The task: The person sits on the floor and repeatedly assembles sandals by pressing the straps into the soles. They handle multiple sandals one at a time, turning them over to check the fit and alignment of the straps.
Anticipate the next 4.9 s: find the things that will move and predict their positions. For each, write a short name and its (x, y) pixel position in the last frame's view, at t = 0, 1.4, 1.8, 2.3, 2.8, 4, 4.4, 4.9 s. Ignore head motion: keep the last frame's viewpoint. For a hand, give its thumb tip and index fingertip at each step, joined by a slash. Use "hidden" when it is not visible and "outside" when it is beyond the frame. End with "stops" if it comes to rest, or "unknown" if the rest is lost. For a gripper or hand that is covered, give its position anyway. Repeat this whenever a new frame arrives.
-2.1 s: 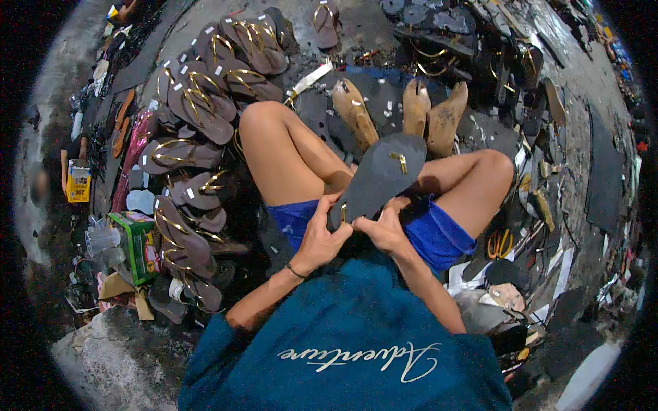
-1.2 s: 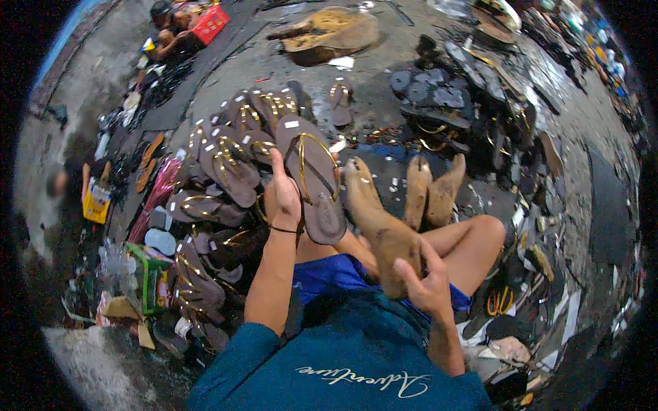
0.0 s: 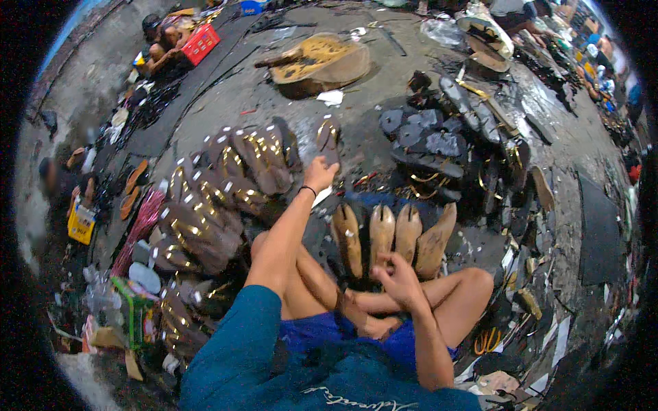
brown sandal with gold straps: (328, 142) (368, 318) (344, 242) (283, 215) (192, 266) stops
brown sandal with gold straps: hidden hidden hidden hidden (413, 139) (357, 357) (355, 382) (352, 370)
left hand: (334, 166)/(320, 159) (373, 278)/(377, 260) (358, 285)/(352, 256) (281, 243)/(263, 228) (272, 248)/(254, 223) (343, 362)/(354, 346) (347, 389)/(357, 372) (337, 373)/(338, 361)
right hand: (377, 269)/(381, 255) (399, 277)/(399, 270) (376, 282)/(376, 262) (388, 224)/(398, 213) (423, 164)/(431, 160) (373, 369)/(384, 353) (380, 390)/(368, 375) (369, 368)/(364, 351)

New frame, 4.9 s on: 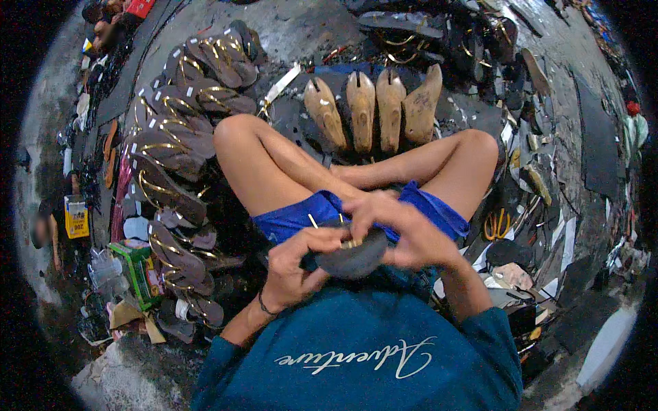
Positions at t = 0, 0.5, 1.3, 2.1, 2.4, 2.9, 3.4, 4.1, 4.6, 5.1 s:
brown sandal with gold straps: (350, 250) (343, 203) (291, 163) (290, 147) (329, 190) (290, 177) (331, 210) (279, 165) (390, 202) (403, 224)
wooden shoe last: (390, 108) (390, 108) (325, 196) (312, 141) (340, 167) (311, 171) (325, 222) (307, 165) (407, 229) (425, 250)
wooden shoe last: (422, 106) (447, 104) (440, 104) stops
left hand: (333, 257)/(330, 239) (346, 214)/(355, 186) (267, 156)/(317, 139) (278, 154)/(311, 138) (315, 175)/(336, 150) (290, 201)/(301, 151) (274, 308)/(311, 207) (331, 198)/(281, 141) (344, 196)/(347, 190) (364, 265)/(361, 284)
right hand: (371, 246)/(360, 220) (419, 107)/(449, 97) (355, 245)/(365, 205) (325, 200)/(342, 159) (346, 177)/(353, 135) (348, 244)/(358, 189) (383, 247)/(354, 247) (345, 260)/(367, 185) (447, 254)/(391, 188) (465, 283)/(410, 234)

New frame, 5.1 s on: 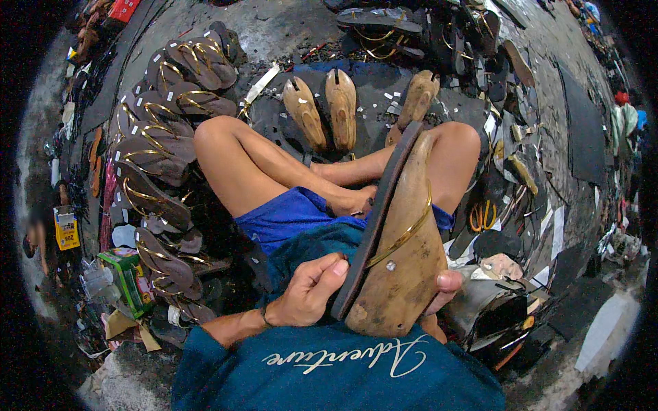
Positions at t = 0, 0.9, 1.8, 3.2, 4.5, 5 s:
brown sandal with gold straps: (378, 221) (348, 179) (149, 109) (152, 101) stops
brown sandal with gold straps: hidden hidden hidden (309, 250) (271, 175) (285, 192)
wooden shoe last: (304, 113) (304, 113) (304, 113) (304, 113) (307, 113) (295, 189)
wooden shoe last: (401, 247) (362, 204) (343, 120) (369, 95) stops
left hand: (342, 263)/(343, 282) (321, 227)/(314, 197) (131, 102)/(146, 88) (303, 266)/(307, 236) (273, 168)/(279, 149) (255, 181)/(293, 163)
right hand: (446, 277)/(388, 230) (327, 224)/(352, 182) (365, 140)/(374, 116) (348, 266)/(324, 231) (316, 127)/(325, 118) (314, 234)/(325, 192)

